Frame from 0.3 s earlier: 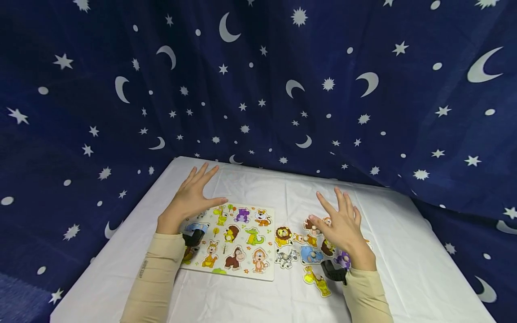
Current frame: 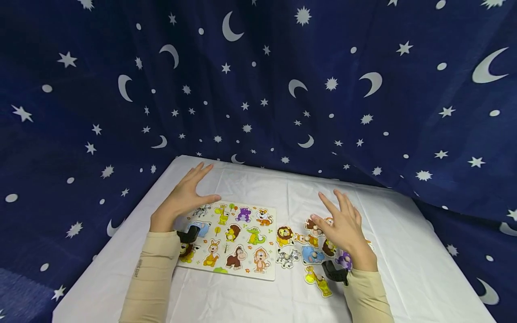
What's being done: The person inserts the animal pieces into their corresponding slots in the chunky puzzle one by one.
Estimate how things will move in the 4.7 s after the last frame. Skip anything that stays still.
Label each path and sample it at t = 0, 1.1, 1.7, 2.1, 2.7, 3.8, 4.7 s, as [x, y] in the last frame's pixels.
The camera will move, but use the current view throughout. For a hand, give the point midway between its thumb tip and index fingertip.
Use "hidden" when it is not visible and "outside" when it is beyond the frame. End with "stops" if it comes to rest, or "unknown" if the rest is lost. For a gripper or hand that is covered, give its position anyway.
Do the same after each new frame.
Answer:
left hand: [219, 181] [193, 195] [193, 208] [192, 218] [188, 232] [186, 239] [186, 239]
right hand: [323, 206] [318, 212] [313, 215] [310, 220] [306, 225] [301, 234] [292, 237]

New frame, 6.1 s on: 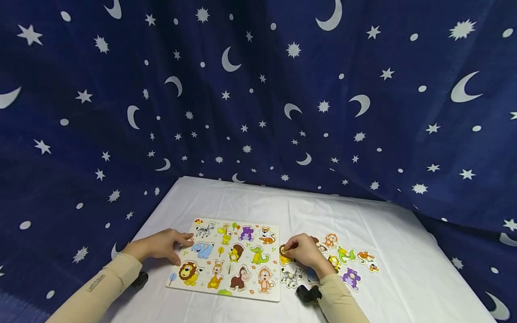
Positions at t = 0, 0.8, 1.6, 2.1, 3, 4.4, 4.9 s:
lion puzzle piece: [285, 256] [286, 254] [289, 243] [282, 243] [273, 249] [260, 252] [255, 254]
right hand: [292, 256] [293, 256] [295, 243] [288, 245] [279, 251] [266, 254] [260, 255]

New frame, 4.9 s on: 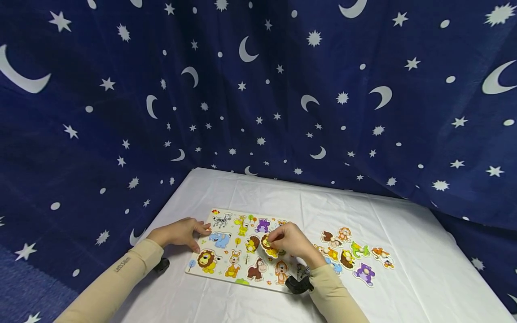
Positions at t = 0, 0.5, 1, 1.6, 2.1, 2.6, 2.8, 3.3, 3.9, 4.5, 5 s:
lion puzzle piece: [270, 246] [263, 247] [257, 247] [252, 248] [243, 250] [236, 252] [234, 253] [230, 256] [224, 255] [216, 259] [212, 260]
right hand: [275, 248] [270, 248] [263, 248] [257, 249] [248, 252] [241, 252] [239, 254] [234, 256] [227, 256] [219, 259] [215, 261]

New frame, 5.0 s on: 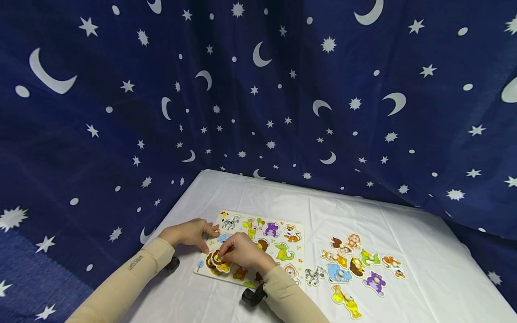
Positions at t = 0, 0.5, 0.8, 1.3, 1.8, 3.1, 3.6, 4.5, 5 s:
right hand: [224, 262] [220, 264] [220, 265] [219, 265] [217, 265] [218, 264] [226, 255] [246, 254] [257, 254]

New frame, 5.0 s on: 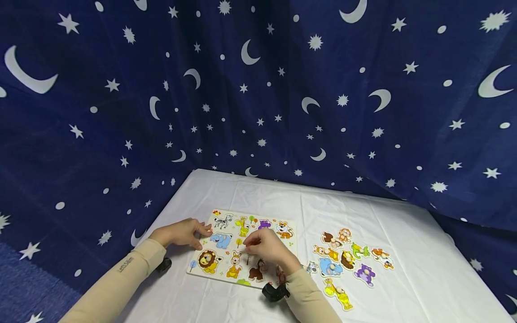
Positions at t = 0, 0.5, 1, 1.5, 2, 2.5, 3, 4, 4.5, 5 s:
zebra puzzle piece: [312, 267] [312, 267] [312, 267] hidden hidden hidden hidden [306, 248] [298, 240] [297, 233]
right hand: [249, 251] [264, 248] [290, 248] [308, 259] [312, 270] [311, 274] [314, 274] [312, 250] [307, 241] [305, 234]

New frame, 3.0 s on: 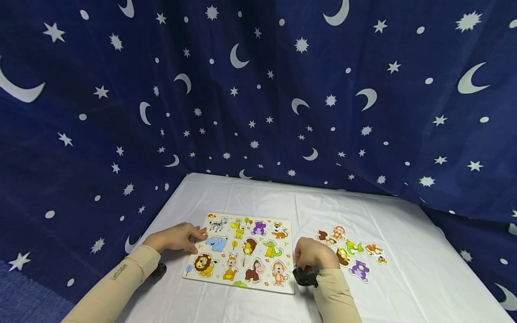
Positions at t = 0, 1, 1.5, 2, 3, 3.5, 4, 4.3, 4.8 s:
zebra puzzle piece: hidden [300, 246] [292, 238] [291, 232] [272, 225] [264, 227] [257, 227] [253, 225] [251, 227]
right hand: [309, 272] [306, 248] [301, 239] [299, 233] [279, 224] [270, 225] [265, 226] [262, 225] [258, 226]

